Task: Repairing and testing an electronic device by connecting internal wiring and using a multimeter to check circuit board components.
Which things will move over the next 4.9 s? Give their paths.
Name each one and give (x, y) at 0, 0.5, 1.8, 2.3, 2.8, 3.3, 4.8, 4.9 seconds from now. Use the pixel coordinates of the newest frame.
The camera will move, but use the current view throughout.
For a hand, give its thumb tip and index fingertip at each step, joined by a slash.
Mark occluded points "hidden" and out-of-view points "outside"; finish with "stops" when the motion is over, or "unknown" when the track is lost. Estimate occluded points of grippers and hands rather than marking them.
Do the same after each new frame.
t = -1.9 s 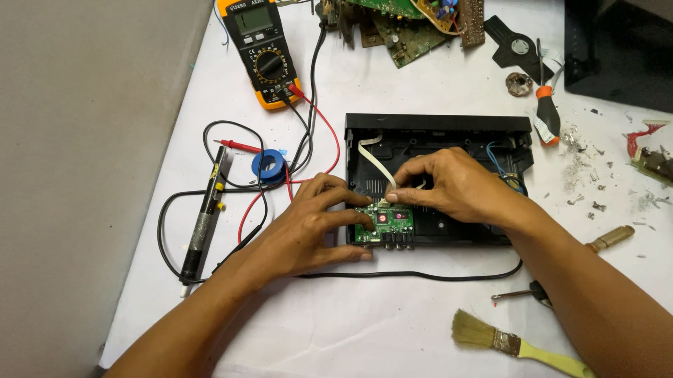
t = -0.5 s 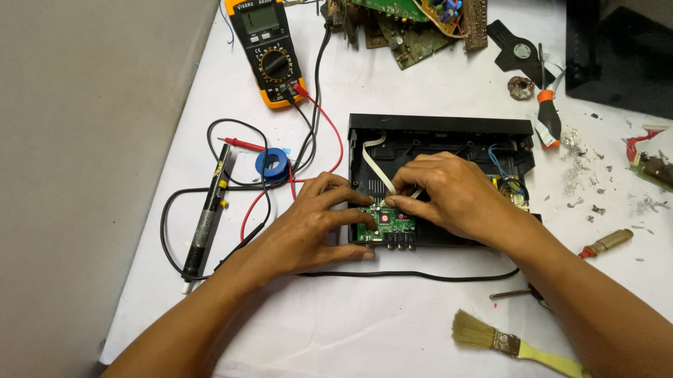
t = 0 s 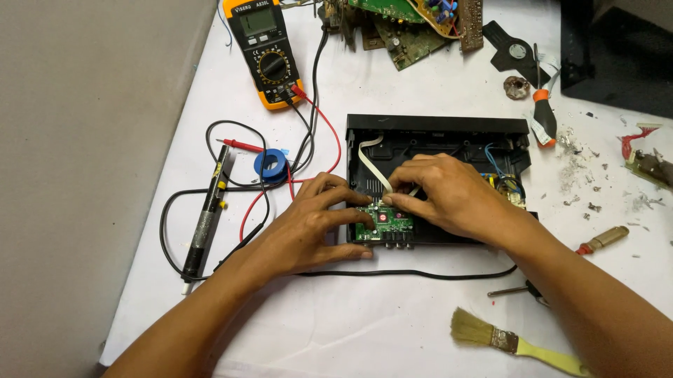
white ribbon cable: (370, 165) (393, 142) (392, 141) (379, 159) (376, 167) stops
right hand: (390, 199)/(396, 198) (414, 158)/(411, 177) (412, 161)/(407, 175) (407, 181)/(403, 173) (407, 181)/(405, 168) (552, 299)/(544, 271) (433, 188)/(434, 195) (433, 182)/(432, 194)

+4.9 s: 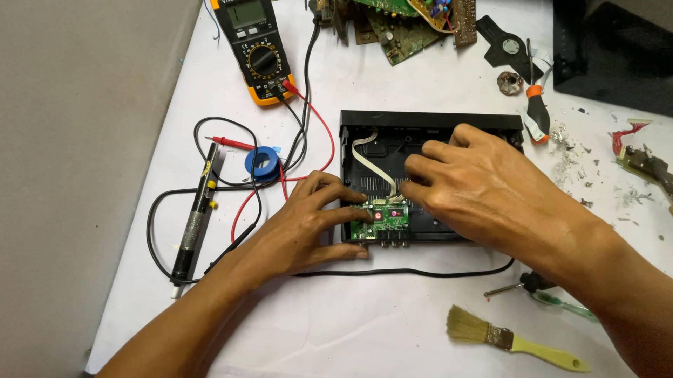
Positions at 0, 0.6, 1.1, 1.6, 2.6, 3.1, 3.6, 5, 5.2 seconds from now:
right hand: (429, 182)/(428, 194) (417, 185)/(422, 200) (394, 200)/(408, 216) (402, 195)/(417, 208) (415, 240)/(417, 222) (387, 188)/(394, 183) (379, 195)/(382, 190) stops

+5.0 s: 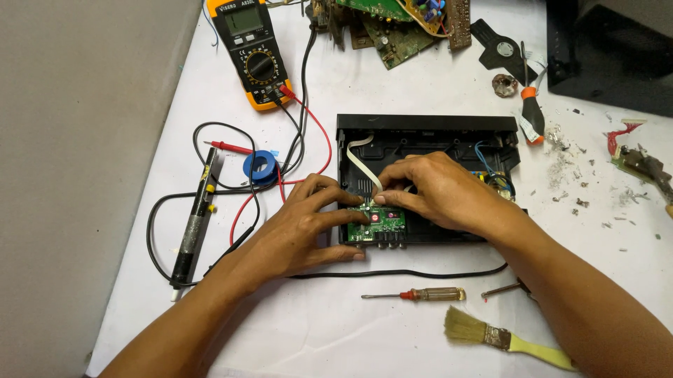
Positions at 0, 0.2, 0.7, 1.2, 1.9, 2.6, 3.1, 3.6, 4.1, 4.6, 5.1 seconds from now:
left hand: (364, 259)/(371, 221) (365, 260)/(371, 219) (365, 259)/(370, 220) (366, 261)/(371, 219) (366, 259)/(370, 221) (367, 259)/(375, 195) (372, 258)/(379, 201) (372, 258)/(380, 204) (372, 258)/(378, 204) (373, 239)/(378, 197) (367, 136)/(364, 117)
right hand: (376, 200)/(379, 198) (375, 201)/(381, 197) (375, 200)/(381, 201) (375, 203)/(388, 199) (375, 204)/(389, 198) (479, 224)/(468, 205) (440, 260)/(435, 235) (387, 253)/(387, 204) (390, 253)/(388, 205) (468, 325)/(472, 302) (456, 342)/(467, 322)

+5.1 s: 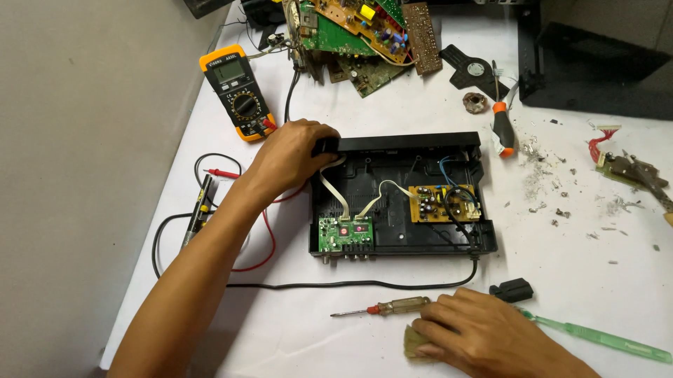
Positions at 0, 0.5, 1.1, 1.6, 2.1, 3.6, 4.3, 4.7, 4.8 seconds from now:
left hand: (336, 158)/(334, 141) (333, 158)/(337, 147) (355, 153)/(357, 142) (351, 155)/(357, 140) (361, 157)/(377, 141) (341, 156)/(380, 136) (338, 155)/(378, 138) (330, 163)/(379, 144) (328, 165)/(377, 145)
right hand: (412, 350)/(424, 331) (408, 352)/(424, 336) (411, 347)/(422, 335) (412, 345)/(420, 332) (412, 344)/(420, 330) (523, 208)/(540, 167) (528, 211)/(536, 164) (482, 220)/(488, 168) (478, 219)/(482, 170)

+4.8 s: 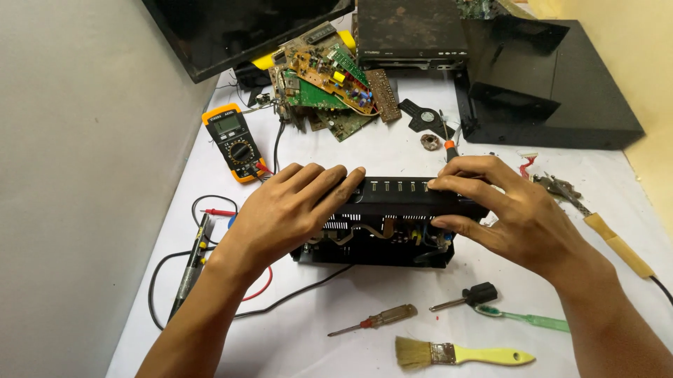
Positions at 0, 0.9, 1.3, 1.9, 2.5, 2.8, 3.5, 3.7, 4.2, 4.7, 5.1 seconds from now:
left hand: (322, 190)/(359, 171) (325, 180)/(357, 163) (329, 182)/(360, 165) (329, 182)/(359, 165) (332, 184)/(362, 166) (333, 183)/(361, 167) (292, 211)/(301, 168) stops
right hand: (439, 222)/(436, 184) (440, 211)/(442, 176) (438, 212)/(428, 180) (438, 212)/(431, 179) (431, 213)/(419, 179) (430, 215)/(417, 181) (427, 217)/(410, 184) (427, 224)/(406, 185) (430, 228)/(398, 186) (421, 230)/(387, 189) (425, 226)/(387, 188)

